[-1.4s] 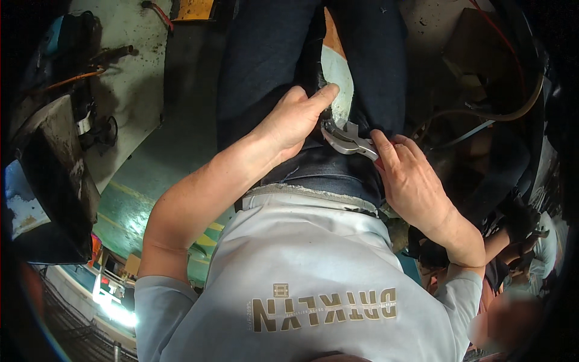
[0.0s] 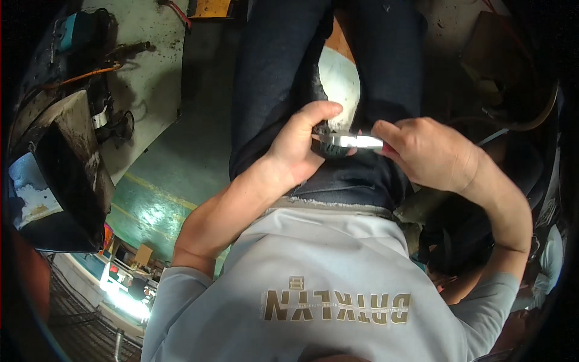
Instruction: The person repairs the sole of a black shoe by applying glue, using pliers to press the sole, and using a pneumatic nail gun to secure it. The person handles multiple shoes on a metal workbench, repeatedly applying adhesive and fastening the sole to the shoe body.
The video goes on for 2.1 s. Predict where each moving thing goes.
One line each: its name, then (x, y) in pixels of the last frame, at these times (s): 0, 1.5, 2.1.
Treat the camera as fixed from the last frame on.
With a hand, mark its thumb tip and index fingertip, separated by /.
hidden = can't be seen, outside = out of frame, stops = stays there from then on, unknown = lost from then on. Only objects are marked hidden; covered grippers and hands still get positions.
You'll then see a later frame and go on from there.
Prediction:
red-handled metal pliers: (364, 142) (386, 133) (387, 120)
left hand: (333, 104)/(350, 104) (332, 119)/(343, 101) (336, 108)/(343, 101)
right hand: (383, 150)/(388, 140) (391, 154)/(392, 151) (409, 131)/(397, 109)

